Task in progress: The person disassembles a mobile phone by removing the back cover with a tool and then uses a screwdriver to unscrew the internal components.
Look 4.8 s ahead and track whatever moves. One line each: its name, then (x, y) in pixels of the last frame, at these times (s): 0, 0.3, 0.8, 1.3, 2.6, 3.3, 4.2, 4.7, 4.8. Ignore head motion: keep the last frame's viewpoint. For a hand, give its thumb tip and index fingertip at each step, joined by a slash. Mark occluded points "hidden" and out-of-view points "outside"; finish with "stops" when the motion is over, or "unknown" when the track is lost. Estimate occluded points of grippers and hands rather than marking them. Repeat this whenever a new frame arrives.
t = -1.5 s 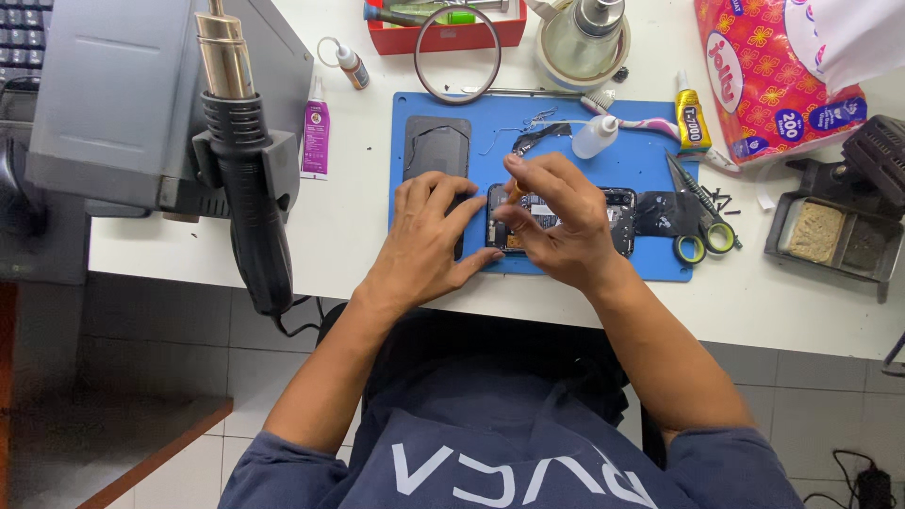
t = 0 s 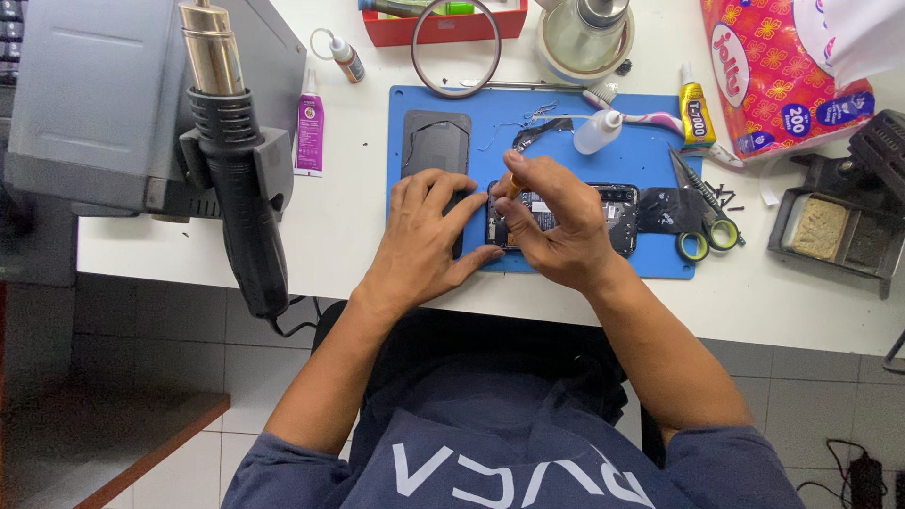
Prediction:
orange-handled precision screwdriver: (515, 185) (516, 180) (515, 176) (515, 180) (538, 167) (523, 185) hidden hidden hidden
left hand: (501, 250)/(486, 199) (500, 250)/(485, 199) (499, 249)/(486, 200) (498, 249)/(485, 199) (492, 226)/(492, 219) (494, 242)/(488, 206) (492, 247)/(492, 205) (507, 248)/(503, 233) (513, 252)/(497, 228)
right hand: (504, 202)/(506, 151) (508, 198)/(515, 142) (505, 194)/(518, 133) (498, 199)/(511, 141) (521, 182)/(551, 121) (505, 199)/(515, 147) (495, 241)/(476, 238) (489, 247)/(485, 222) (494, 237)/(479, 220)

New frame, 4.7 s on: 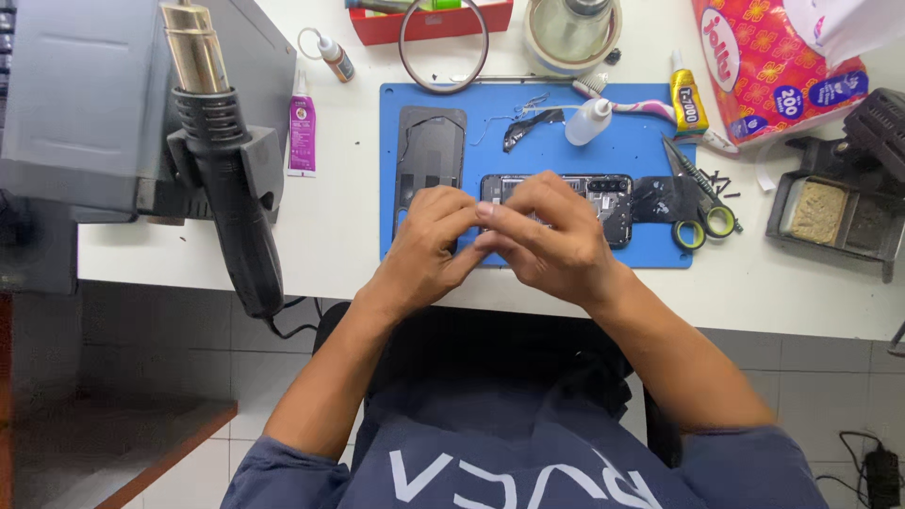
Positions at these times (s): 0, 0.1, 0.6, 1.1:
left hand: (500, 239)/(496, 224) (507, 244)/(490, 220) (490, 240)/(488, 209) (490, 240)/(484, 210)
right hand: (479, 237)/(473, 212) (484, 227)/(468, 209) (493, 225)/(475, 205) (484, 222)/(467, 193)

